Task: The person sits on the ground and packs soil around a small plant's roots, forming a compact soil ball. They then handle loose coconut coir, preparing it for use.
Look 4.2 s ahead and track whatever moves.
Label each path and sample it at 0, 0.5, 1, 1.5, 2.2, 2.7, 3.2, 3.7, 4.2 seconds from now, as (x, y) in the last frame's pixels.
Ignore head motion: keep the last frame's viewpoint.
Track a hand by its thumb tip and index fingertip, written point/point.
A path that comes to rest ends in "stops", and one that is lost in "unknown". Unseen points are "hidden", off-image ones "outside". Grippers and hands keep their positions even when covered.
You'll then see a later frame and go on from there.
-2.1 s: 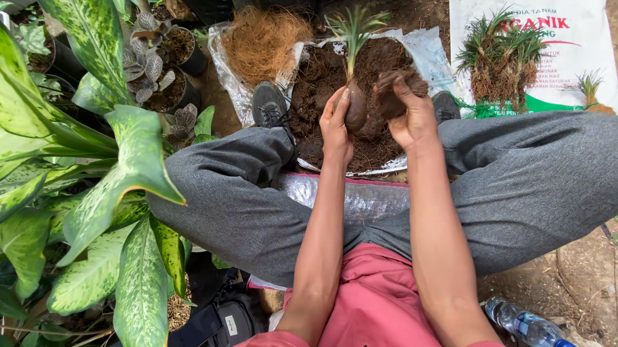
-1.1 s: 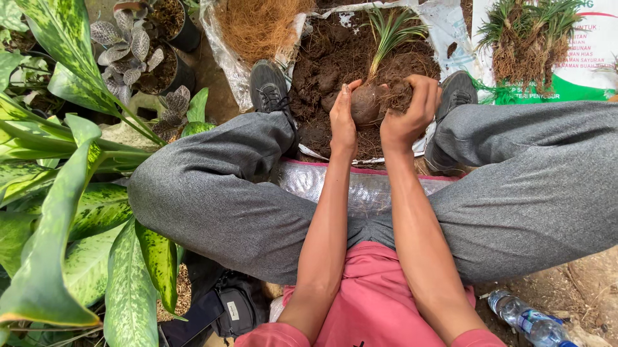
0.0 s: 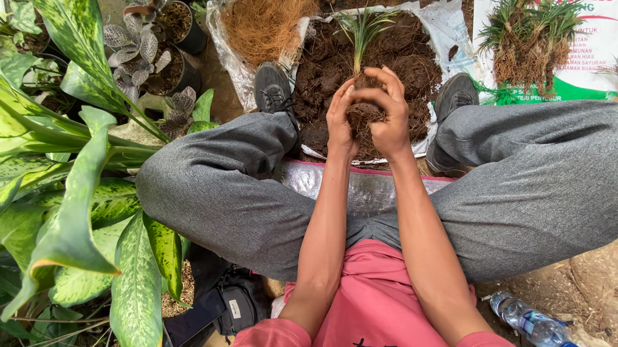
small green plant with soil root ball: (363, 104) (363, 96) (366, 97) (368, 97) (366, 104) (371, 108) (374, 108) (375, 103) (385, 99)
left hand: (348, 92)/(352, 79) (358, 93)/(348, 74) (354, 89)/(350, 78) (354, 87)/(349, 77) (342, 93)/(353, 84) (345, 94)/(360, 85) (350, 101)/(365, 87) (357, 101)/(360, 79) (386, 121)/(381, 71)
right hand: (374, 115)/(357, 97) (369, 99)/(375, 81) (380, 94)/(385, 76) (389, 90)/(397, 75) (417, 84)/(408, 75) (399, 79)/(386, 81) (396, 79)/(398, 76) (403, 76)/(392, 78) (432, 78)/(401, 85)

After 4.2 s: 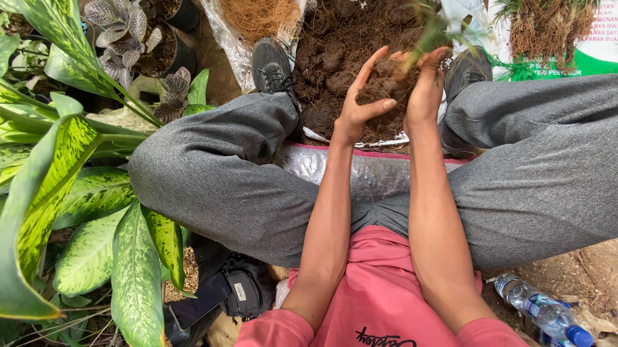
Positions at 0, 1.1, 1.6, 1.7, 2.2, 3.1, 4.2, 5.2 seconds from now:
small green plant with soil root ball: (389, 81) (374, 82) (370, 79) (369, 79) (373, 80) (379, 85) stops
left hand: (390, 106)/(385, 50) (358, 76)/(352, 61) (351, 69)/(345, 55) (353, 69)/(343, 53) (352, 70)/(354, 61) (362, 70)/(368, 60) (367, 73)/(370, 54) (358, 72)/(363, 46)
right hand: (441, 57)/(406, 64) (378, 69)/(393, 53) (355, 94)/(392, 50) (355, 91)/(391, 51) (358, 82)/(387, 60) (378, 70)/(385, 59) (400, 68)/(397, 65) (375, 74)/(381, 56)

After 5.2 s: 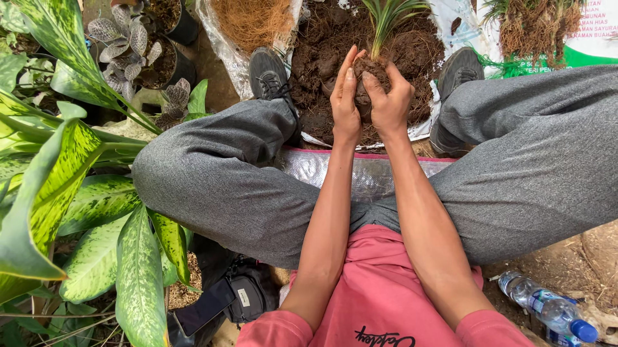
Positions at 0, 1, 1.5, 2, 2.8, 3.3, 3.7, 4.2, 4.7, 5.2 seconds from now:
left hand: (349, 73)/(353, 48) (361, 73)/(358, 57) (367, 75)/(363, 66) (327, 76)/(346, 58) (361, 81)/(354, 58) (378, 87)/(353, 57) (330, 79)/(351, 51) (335, 76)/(356, 65) (339, 75)/(344, 62) (349, 77)/(348, 60)
right hand: (365, 74)/(370, 57) (388, 65)/(378, 60) (381, 62)/(379, 66) (355, 78)/(369, 55) (370, 77)/(370, 63) (409, 59)/(379, 55) (389, 63)/(377, 59) (363, 71)/(372, 62) (365, 70)/(365, 58) (366, 67)/(368, 59)

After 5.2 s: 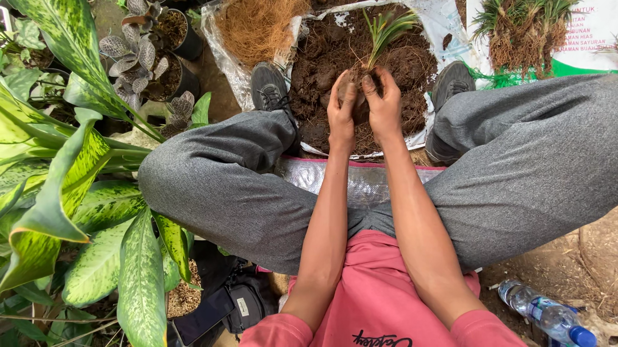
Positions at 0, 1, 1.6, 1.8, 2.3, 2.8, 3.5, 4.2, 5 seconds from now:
small green plant with soil root ball: (360, 91) (370, 91) (360, 97) (366, 98) (361, 101) (361, 103) (366, 96) (367, 100) (363, 100)
left hand: (348, 87)/(347, 72) (356, 88)/(355, 72) (339, 90)/(352, 81) (344, 89)/(360, 84) (340, 86)/(354, 100) (336, 87)/(347, 80) (345, 92)/(350, 89) (344, 87)/(353, 84) (337, 89)/(347, 81)
right hand: (364, 78)/(366, 70) (372, 82)/(375, 72) (342, 94)/(356, 75) (354, 86)/(360, 79) (343, 99)/(354, 75) (346, 97)/(352, 86) (349, 90)/(368, 77) (350, 95)/(363, 80) (347, 94)/(361, 75)

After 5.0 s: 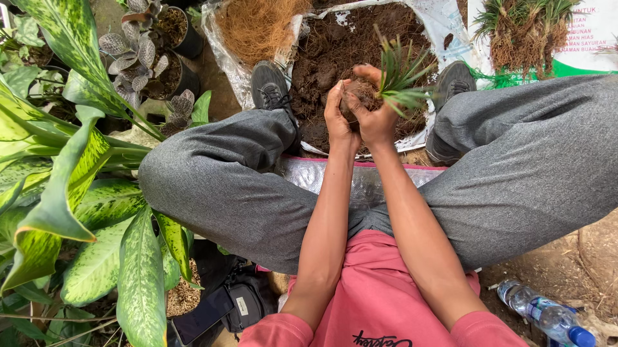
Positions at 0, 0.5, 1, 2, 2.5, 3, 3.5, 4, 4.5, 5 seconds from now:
small green plant with soil root ball: (360, 99) (360, 101) (367, 96) (367, 100) (367, 98) (374, 100) (374, 100) (368, 98) (371, 99) (374, 98)
left hand: (334, 88)/(345, 80) (339, 90)/(340, 85) (374, 95)/(355, 77) (366, 88)/(356, 79) (365, 83)/(344, 69) (376, 91)/(364, 87) (362, 86)/(358, 86) (359, 84)/(352, 86) (351, 87)/(355, 87) (359, 85)/(360, 84)
right hand: (344, 93)/(358, 74) (358, 91)/(360, 80) (377, 82)/(373, 76) (385, 81)/(378, 82) (389, 79)/(380, 77) (403, 72)/(381, 81) (391, 76)/(383, 75) (376, 82)/(377, 81) (366, 82)/(376, 73) (371, 82)/(377, 80)

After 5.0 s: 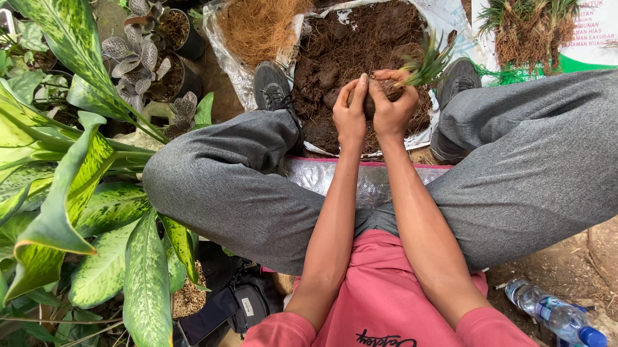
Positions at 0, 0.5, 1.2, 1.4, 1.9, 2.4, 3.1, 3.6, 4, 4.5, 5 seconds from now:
small green plant with soil root ball: (377, 96) (370, 98) (378, 93) (382, 93) (372, 94) (369, 95) (368, 93) (373, 94) (367, 92) (364, 94) (370, 98)
left hand: (362, 83)/(362, 82) (354, 84)/(359, 86) (382, 91)/(367, 68) (395, 100)/(382, 75) (358, 84)/(358, 70) (373, 92)/(361, 77) (361, 88)/(354, 78) (374, 91)/(360, 79) (367, 88)/(356, 79) (359, 86)/(350, 80) (355, 86)/(355, 84)
right hand: (373, 80)/(380, 78) (372, 81)/(371, 76) (401, 67)/(387, 72) (409, 66)/(395, 73) (377, 76)/(374, 69) (380, 75)/(376, 76) (394, 72)/(378, 55) (410, 69)/(388, 64) (391, 71)/(373, 68) (389, 74)/(370, 66) (373, 75)/(368, 74)

